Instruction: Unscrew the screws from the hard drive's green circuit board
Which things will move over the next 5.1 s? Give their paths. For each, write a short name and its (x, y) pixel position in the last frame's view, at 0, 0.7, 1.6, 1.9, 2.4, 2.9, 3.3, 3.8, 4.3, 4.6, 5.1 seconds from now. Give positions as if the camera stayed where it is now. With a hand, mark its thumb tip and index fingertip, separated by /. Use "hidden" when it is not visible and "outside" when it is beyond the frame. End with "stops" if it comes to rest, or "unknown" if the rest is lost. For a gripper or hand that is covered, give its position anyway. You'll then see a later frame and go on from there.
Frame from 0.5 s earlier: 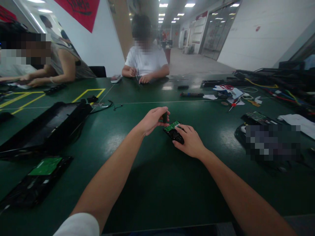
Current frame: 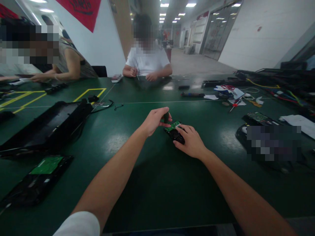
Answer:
left hand: (169, 106)/(170, 115) (171, 108)/(175, 119) (169, 105)/(167, 111) (172, 106)/(171, 113) (165, 102)/(170, 108) (169, 106)/(172, 111) (165, 104)/(168, 108) (168, 102)/(170, 110) (167, 103)/(168, 108) (165, 102)/(167, 107) (165, 101)/(168, 108)
right hand: (175, 141)/(175, 128) (175, 141)/(175, 128) (174, 141)/(175, 128) (175, 141)/(175, 128) (175, 141)/(175, 128) (175, 141)/(176, 128) (175, 140)/(176, 128) (174, 139)/(176, 128) (174, 138)/(176, 127) (175, 138)/(176, 127) (174, 139)/(181, 123)

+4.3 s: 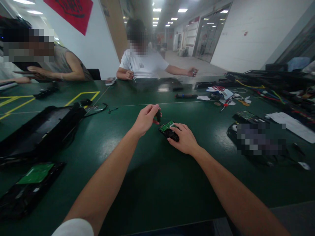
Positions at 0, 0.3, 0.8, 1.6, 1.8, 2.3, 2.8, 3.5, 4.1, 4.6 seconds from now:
left hand: (159, 105)/(161, 110) (157, 104)/(160, 109) (157, 103)/(161, 110) (166, 110)/(164, 114) (163, 108)/(161, 112) (161, 106)/(165, 111) (158, 105)/(160, 110) (155, 106)/(161, 112) (157, 105)/(159, 111) (159, 105)/(162, 110)
right hand: (169, 139)/(170, 128) (169, 139)/(170, 128) (169, 139)/(175, 123) stops

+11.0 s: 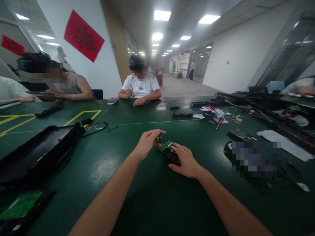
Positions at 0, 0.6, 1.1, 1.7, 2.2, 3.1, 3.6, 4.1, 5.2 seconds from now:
black and yellow screwdriver: (158, 139) (156, 136) (157, 137) (156, 136) (154, 135) (151, 135) (152, 134) (155, 137) (152, 137)
left hand: (161, 129)/(165, 132) (158, 127)/(161, 131) (159, 127)/(162, 131) (159, 126)/(158, 130) (157, 125)/(156, 129) (153, 126)/(154, 129) (152, 124)/(156, 130) (157, 127)/(159, 132) (154, 128)/(159, 134)

